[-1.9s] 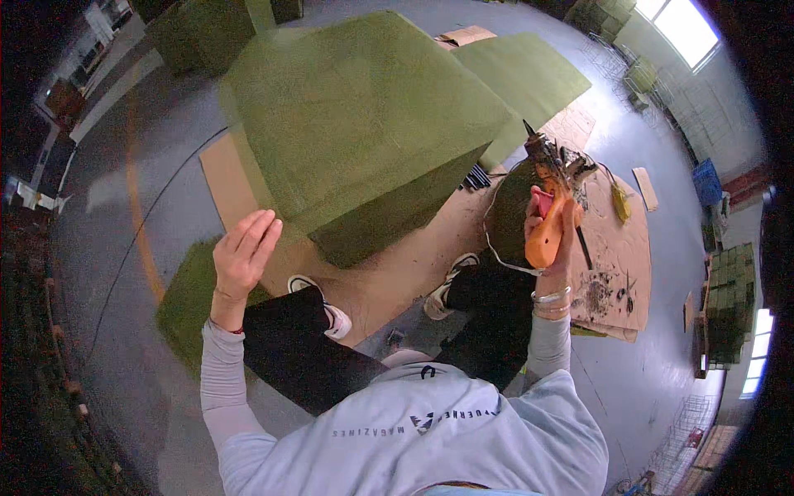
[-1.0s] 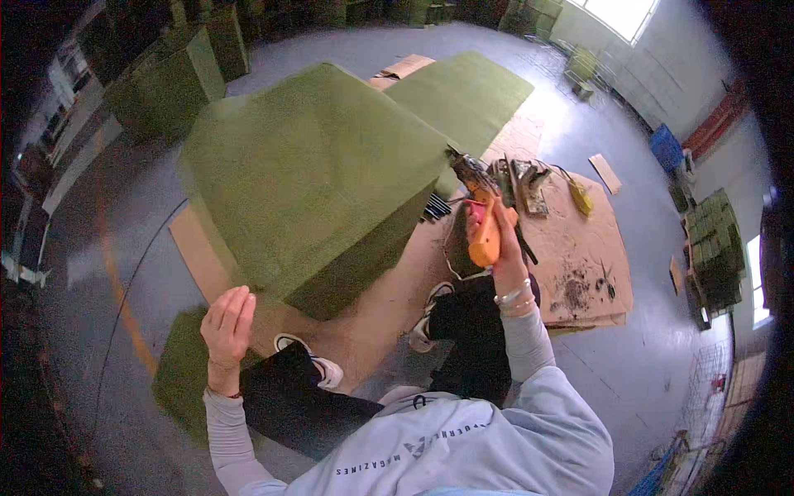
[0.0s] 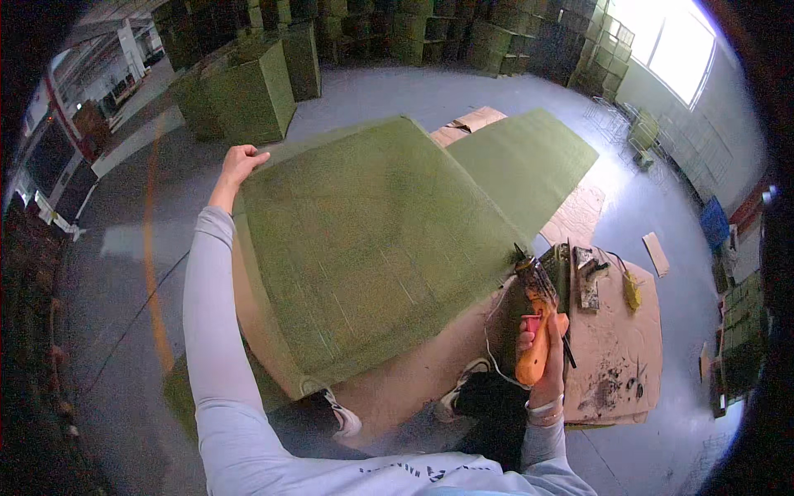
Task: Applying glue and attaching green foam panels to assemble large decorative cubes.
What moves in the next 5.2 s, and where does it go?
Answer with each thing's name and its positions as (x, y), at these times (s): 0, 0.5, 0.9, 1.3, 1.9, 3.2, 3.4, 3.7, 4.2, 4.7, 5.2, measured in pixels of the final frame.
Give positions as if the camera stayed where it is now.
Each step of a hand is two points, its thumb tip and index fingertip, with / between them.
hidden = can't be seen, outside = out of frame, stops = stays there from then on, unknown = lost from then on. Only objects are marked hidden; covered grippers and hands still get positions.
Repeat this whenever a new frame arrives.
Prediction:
orange hot glue gun: (542, 308) (543, 309) (540, 310) (548, 312) (548, 310) (501, 340) (484, 349) (451, 362) (410, 385) (373, 408) (412, 386)
left hand: (269, 157)/(259, 162) (266, 162)/(259, 164) (321, 127)/(303, 134) (357, 129)/(347, 132) (256, 164)/(255, 174) (244, 207)/(243, 210) (254, 209)/(246, 211) (252, 209)/(248, 214) (257, 224)/(258, 226) stops
right hand: (558, 313)/(530, 320) (556, 315)/(532, 318) (555, 320)/(540, 317) (562, 329)/(541, 326) (561, 322)/(540, 319) (508, 344)/(494, 340) (488, 358)/(474, 355) (456, 374)/(443, 371) (416, 398)/(401, 399) (371, 417)/(366, 414) (419, 397)/(407, 394)

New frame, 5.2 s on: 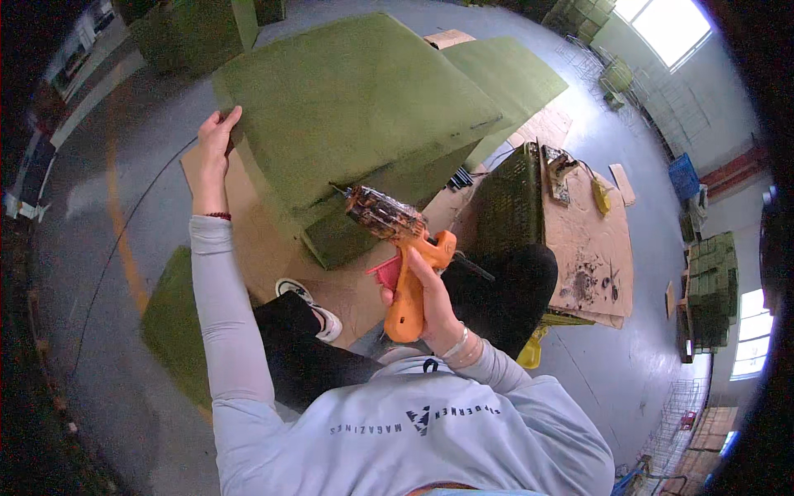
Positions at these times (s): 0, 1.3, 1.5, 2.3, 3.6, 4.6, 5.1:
orange hot glue gun: (409, 239) (480, 205) (519, 177) (507, 181) (596, 235) (573, 196) (573, 196)
green mesh panel: (356, 109) (349, 112) (352, 111) (344, 114) (320, 108) (350, 119) (358, 130)
left hand: (239, 107)/(237, 113) (231, 110)/(228, 109) (231, 110)/(229, 110) (230, 111)/(228, 110) (213, 124)/(209, 121) (211, 82)/(215, 89) (197, 135)/(202, 136)
right hand: (419, 248)/(403, 251) (469, 212)/(455, 212) (509, 184)/(495, 185) (500, 188)/(487, 189) (601, 232)/(590, 228) (509, 149)/(495, 142) (478, 109)/(466, 105)

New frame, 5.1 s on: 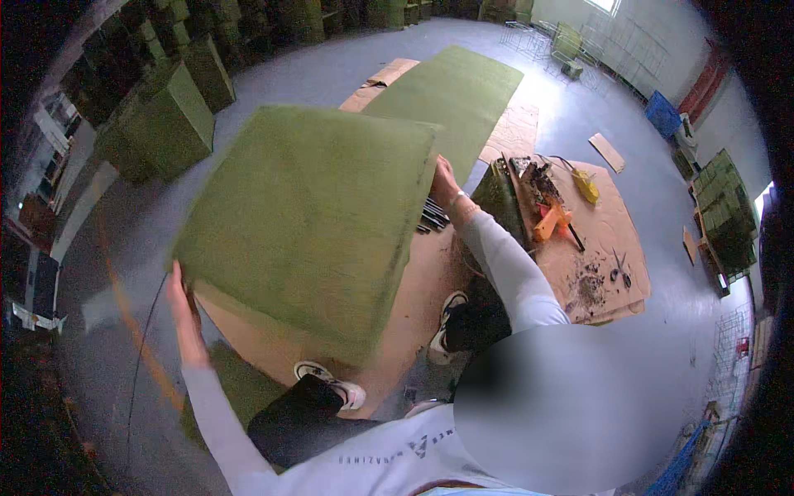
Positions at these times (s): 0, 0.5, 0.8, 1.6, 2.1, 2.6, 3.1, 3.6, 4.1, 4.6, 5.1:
orange hot glue gun: (550, 211) (550, 211) (550, 211) (552, 205) (566, 216) stops
left hand: (176, 264)/(183, 259) (198, 287)/(179, 252) (408, 280)/(392, 226) (417, 322)/(384, 263) (417, 321)/(387, 269) (400, 311)/(377, 262) (325, 293)/(314, 272) (338, 292)/(335, 263) (407, 324)/(378, 273) (414, 336)/(381, 282) (420, 336)/(383, 281)
right hand: (430, 153)/(418, 152) (438, 128)/(430, 117) (433, 168)/(423, 140) (553, 217)/(554, 224) (528, 202)/(526, 206) (586, 349)/(589, 357) (543, 347)/(541, 351) (580, 332)/(578, 336) (473, 285)/(459, 260) (410, 268)/(416, 215) (384, 181)/(398, 150)

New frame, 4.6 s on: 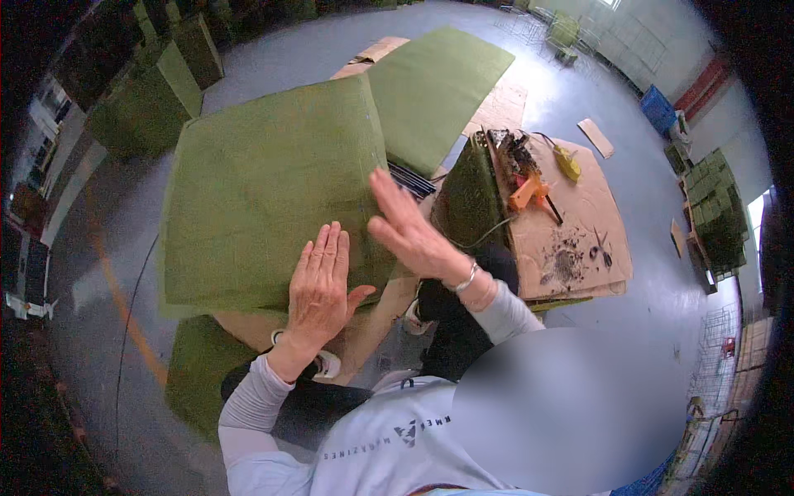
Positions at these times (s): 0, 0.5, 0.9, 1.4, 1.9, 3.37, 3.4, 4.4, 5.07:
left hand: (376, 289)/(342, 232) (381, 289)/(346, 231) (384, 286)/(348, 230) (381, 288)/(345, 233) (382, 280)/(345, 227) (404, 252)/(371, 197) (405, 252)/(372, 196) (409, 247)/(373, 193) (403, 245)/(373, 195)
right hand: (371, 217)/(380, 167) (353, 139)/(370, 112) (334, 85)/(354, 67) (341, 105)/(367, 85) (368, 185)/(391, 152) (347, 114)/(366, 97) (345, 112)/(366, 95) (361, 121)/(371, 129) (352, 85)/(380, 72)

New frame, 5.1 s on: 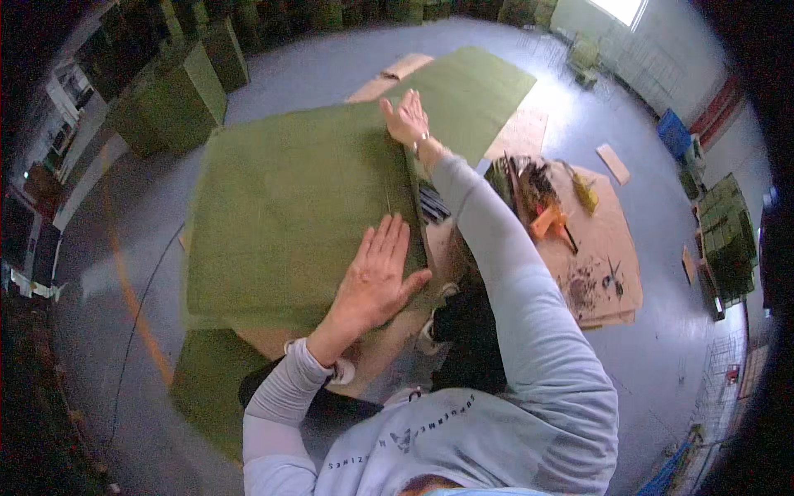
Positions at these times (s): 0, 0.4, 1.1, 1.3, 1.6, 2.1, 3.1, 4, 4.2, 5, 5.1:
orange hot glue gun: (548, 211) (548, 211) (548, 211) (548, 211) (548, 211) (542, 205) (585, 187) (398, 321) (357, 343) (345, 341) (346, 340)
large green cube: (304, 223) (304, 223) (326, 220) stops
green mesh panel: (298, 213) (298, 213) (318, 196) (317, 198) (311, 197) (311, 197) (311, 197) (299, 193) (291, 193) (285, 196) (284, 196)
left hand: (427, 271)/(400, 220) (326, 244)/(293, 207) (225, 268)/(223, 279) (228, 276)/(219, 277) (275, 294)/(233, 254) (258, 320)/(244, 284) (249, 324)/(249, 301) (233, 300)/(232, 292) stops
right hand: (381, 105)/(408, 94) (393, 213)/(417, 177) (447, 156)/(437, 150) (442, 163)/(444, 144) (413, 200)/(418, 168) (527, 215)/(530, 209) (577, 204)/(574, 189) (392, 368)/(380, 335) (351, 388)/(340, 355) (334, 382)/(328, 358) (336, 380)/(330, 357)

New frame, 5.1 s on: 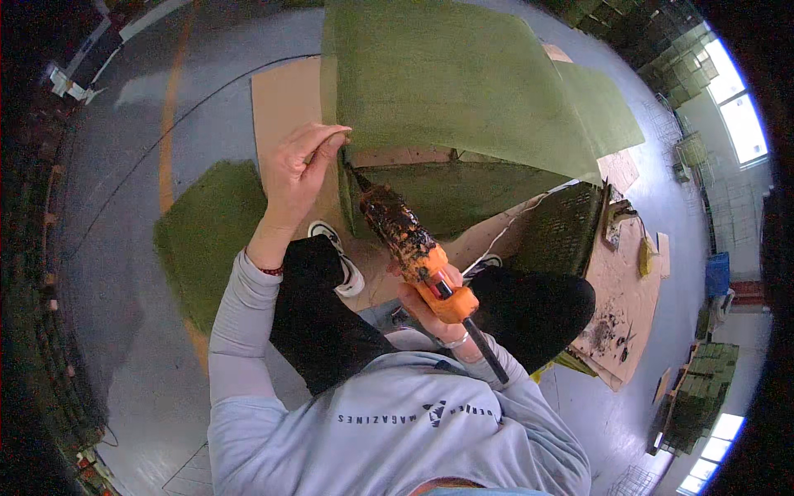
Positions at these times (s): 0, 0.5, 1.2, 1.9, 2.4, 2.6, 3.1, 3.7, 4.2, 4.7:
orange hot glue gun: (416, 253) (412, 254) (435, 254) (425, 256) (450, 256) (454, 256) (467, 254) (443, 257) (473, 254) (463, 256)
right hand: (391, 290)/(403, 261) (388, 290)/(398, 264) (405, 284)/(414, 263) (407, 282)/(407, 267) (418, 282)/(426, 272) (422, 284)/(426, 270) (435, 277)/(439, 266) (415, 283)/(419, 275) (438, 277)/(443, 265) (430, 276)/(432, 274)

